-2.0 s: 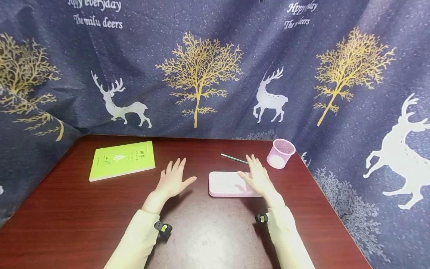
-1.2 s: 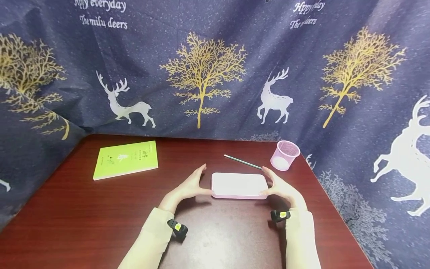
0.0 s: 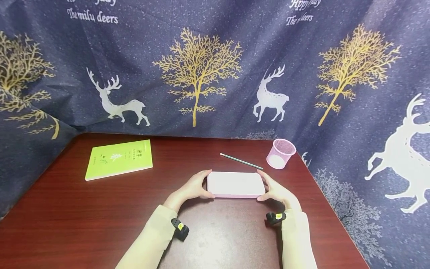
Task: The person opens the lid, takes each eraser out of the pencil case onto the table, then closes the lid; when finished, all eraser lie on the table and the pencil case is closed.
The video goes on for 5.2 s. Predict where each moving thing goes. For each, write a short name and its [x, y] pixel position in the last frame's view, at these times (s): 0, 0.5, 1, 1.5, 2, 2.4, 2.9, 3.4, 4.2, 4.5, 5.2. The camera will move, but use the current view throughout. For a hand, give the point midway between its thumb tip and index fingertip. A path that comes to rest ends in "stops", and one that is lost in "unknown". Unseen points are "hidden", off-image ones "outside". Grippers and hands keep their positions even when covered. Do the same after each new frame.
pink pencil case: [235, 185] [236, 185] [236, 184] [236, 183] [236, 179] [236, 176] stops
left hand: [212, 184] [212, 184] [213, 180] [215, 167] [215, 160] [211, 161] [208, 163] [207, 165] [220, 161] [237, 168] [251, 179]

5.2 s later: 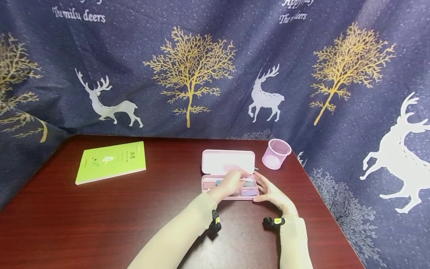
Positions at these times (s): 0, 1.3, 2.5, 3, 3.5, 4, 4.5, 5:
gray eraser: [249, 183] [249, 183] [245, 180] [222, 175] [199, 175] [195, 182] stops
left hand: [246, 180] [248, 181] [245, 178] [221, 174] [197, 174] [193, 180] [194, 181] [194, 183]

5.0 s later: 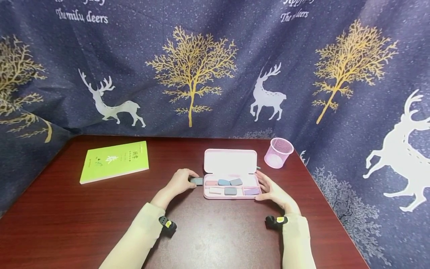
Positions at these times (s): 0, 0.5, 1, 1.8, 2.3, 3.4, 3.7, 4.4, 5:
gray eraser: [236, 182] [236, 182] [236, 182] [236, 182] [238, 182] [239, 183] [238, 183] [224, 175] [194, 175]
left hand: [196, 182] [197, 182] [211, 172] [237, 181] [237, 181] [238, 183] [238, 182] [222, 173] [192, 172]

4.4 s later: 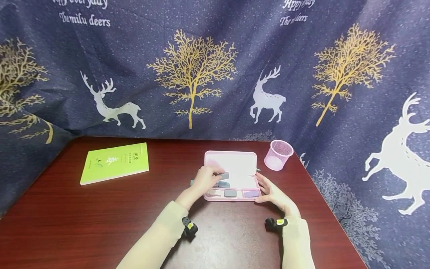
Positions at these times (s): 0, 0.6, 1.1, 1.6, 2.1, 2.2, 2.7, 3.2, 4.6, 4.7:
gray eraser: [224, 176] [194, 176] [183, 182] stops
left hand: [222, 175] [192, 174] [181, 180] [183, 182] [183, 183] [183, 183] [195, 176] [219, 182] [227, 183] [227, 182]

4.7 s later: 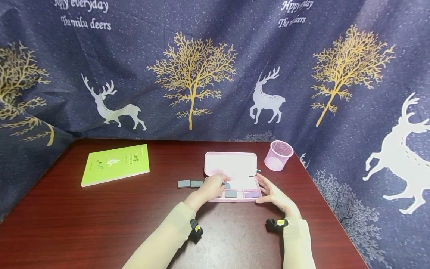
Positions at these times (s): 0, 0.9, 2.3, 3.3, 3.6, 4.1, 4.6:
blue eraser: [226, 185] [225, 185] [174, 180] [172, 184] stops
left hand: [227, 183] [227, 182] [175, 178] stops

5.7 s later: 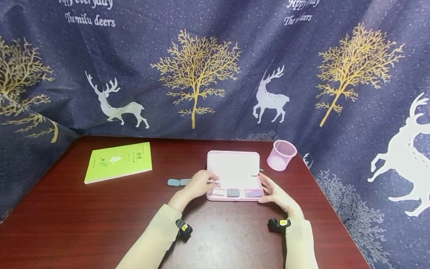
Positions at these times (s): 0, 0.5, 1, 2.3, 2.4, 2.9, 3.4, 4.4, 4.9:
pink eraser: [216, 185] [217, 185] [217, 184] [216, 184] [216, 184] [215, 184] [207, 179] [167, 176] [161, 182]
left hand: [217, 182] [220, 183] [219, 185] [219, 183] [219, 183] [219, 182] [210, 178] [170, 173] [164, 180]

